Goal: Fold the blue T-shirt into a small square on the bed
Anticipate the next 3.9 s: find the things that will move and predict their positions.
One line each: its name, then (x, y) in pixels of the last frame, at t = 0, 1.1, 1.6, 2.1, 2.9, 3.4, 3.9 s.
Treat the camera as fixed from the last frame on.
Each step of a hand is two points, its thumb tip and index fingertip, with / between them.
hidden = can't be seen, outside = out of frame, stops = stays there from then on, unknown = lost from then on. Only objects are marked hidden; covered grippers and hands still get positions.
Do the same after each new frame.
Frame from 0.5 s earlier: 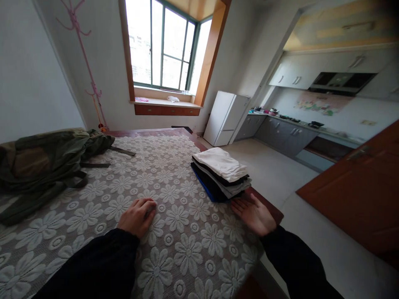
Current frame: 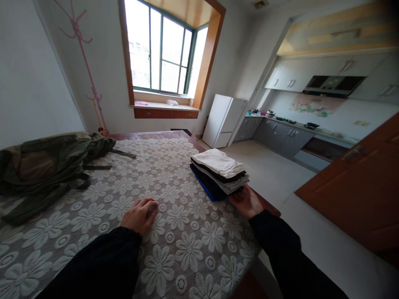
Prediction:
blue T-shirt: (208, 190) (207, 191) (205, 183) (143, 124) (87, 176) (166, 197) (163, 195)
stack of folded clothes: (219, 171) (219, 168) (221, 160) (119, 119) (27, 175) stops
left hand: (154, 210)/(157, 207) (154, 213)/(157, 208) (155, 213)/(157, 208) (155, 213)/(157, 208) (154, 211)/(160, 204) (149, 201)/(151, 197) (138, 212)/(142, 196)
right hand: (242, 185)/(239, 188) (228, 177)/(223, 175) (229, 164)/(228, 161) (118, 128)/(132, 106) (94, 165)/(87, 165) (195, 166)/(190, 169) (179, 220)/(178, 213)

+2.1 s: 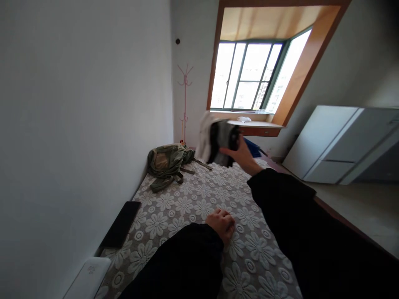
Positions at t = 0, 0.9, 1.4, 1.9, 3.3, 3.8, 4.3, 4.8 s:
blue T-shirt: (252, 148) (191, 176) (249, 219) (242, 215) outside (261, 298) (273, 239) (285, 182)
stack of folded clothes: (218, 140) (162, 166) stops
left hand: (234, 229)/(235, 226) (232, 227)/(237, 223) (231, 214)/(231, 212) (220, 220)/(224, 206) (199, 272)/(202, 270) (182, 213)/(182, 210) unknown
right hand: (224, 148)/(234, 131) (195, 170)/(190, 168) (291, 199)/(280, 199) (269, 253)/(267, 244) outside (353, 280)/(333, 258) unknown

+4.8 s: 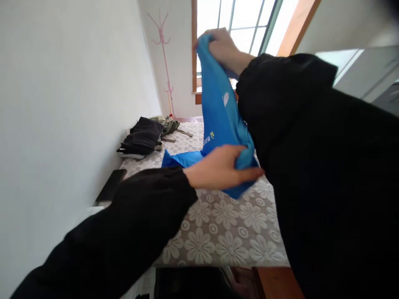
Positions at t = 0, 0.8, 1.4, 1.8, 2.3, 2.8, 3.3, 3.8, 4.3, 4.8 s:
blue T-shirt: (219, 129) (226, 194) (218, 198) (212, 159) (204, 93) (205, 183) (207, 210) stops
left hand: (254, 166)/(248, 166) (186, 248)/(193, 234) (167, 242)/(175, 234) unknown

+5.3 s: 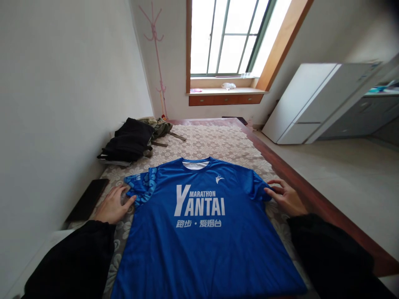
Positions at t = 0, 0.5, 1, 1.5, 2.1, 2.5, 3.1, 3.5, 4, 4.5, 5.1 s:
blue T-shirt: (201, 226) (201, 227) (201, 226) (199, 226) (201, 227) (200, 226) (200, 226) (199, 226) (199, 226) (199, 221) (198, 218)
left hand: (133, 195)/(127, 188) (125, 202)/(117, 206) (131, 196)/(125, 189) (132, 201)/(130, 184) (131, 203)/(135, 185) (130, 201)/(126, 180) (149, 173)/(152, 164) (156, 174)/(157, 172) (151, 169)/(151, 169) (152, 165)/(152, 165) (174, 158)/(172, 159)
right hand: (265, 189)/(268, 185) (275, 200)/(274, 198) (267, 197)/(269, 186) (266, 191)/(259, 183) (269, 196)/(264, 178) (272, 198)/(268, 176) (243, 168)/(235, 160) (234, 171)/(235, 171) (237, 168)/(237, 169) (237, 165)/(237, 166) (217, 156)/(218, 159)

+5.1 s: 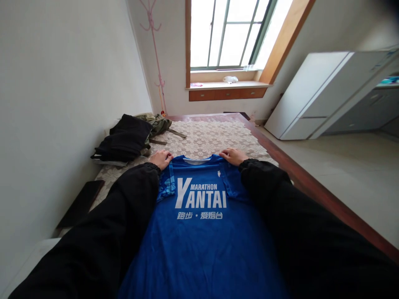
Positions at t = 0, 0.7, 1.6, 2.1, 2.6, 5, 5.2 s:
blue T-shirt: (199, 223) (200, 217) (201, 221) (203, 230) (203, 230) (209, 256) (206, 228)
left hand: (173, 157)/(172, 159) (176, 151)/(177, 148) (169, 176)/(168, 166) (154, 185)/(156, 174) outside outside/(26, 289) (104, 196)/(106, 190)
right hand: (220, 155)/(220, 157) (213, 151)/(211, 148) (225, 178)/(222, 165) (249, 180)/(243, 169) outside outside (317, 190)/(307, 184)

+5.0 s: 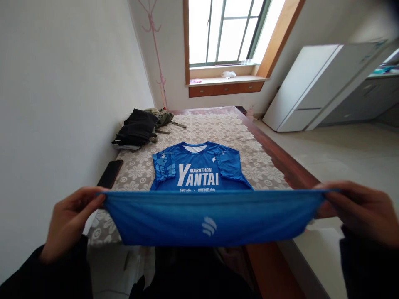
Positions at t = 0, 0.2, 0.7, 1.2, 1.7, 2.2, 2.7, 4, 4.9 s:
blue T-shirt: (203, 199) (202, 188) (199, 175) (198, 173) (199, 170) (199, 172) (200, 174) (200, 187) (197, 166)
left hand: (103, 197)/(104, 194) (135, 156)/(134, 155) (160, 142)/(159, 139) (151, 184)/(145, 190) (154, 186)/(149, 190) (155, 189)/(152, 195) (151, 193)/(144, 199) (140, 217)/(138, 220) (154, 151)/(153, 153)
right hand: (320, 192)/(314, 191) (268, 147)/(266, 147) (230, 139)/(233, 137) (256, 185)/(261, 191) (252, 186)/(255, 189) (250, 186)/(253, 194) (257, 192)/(262, 199) (269, 202)/(269, 201) (233, 144)/(236, 149)

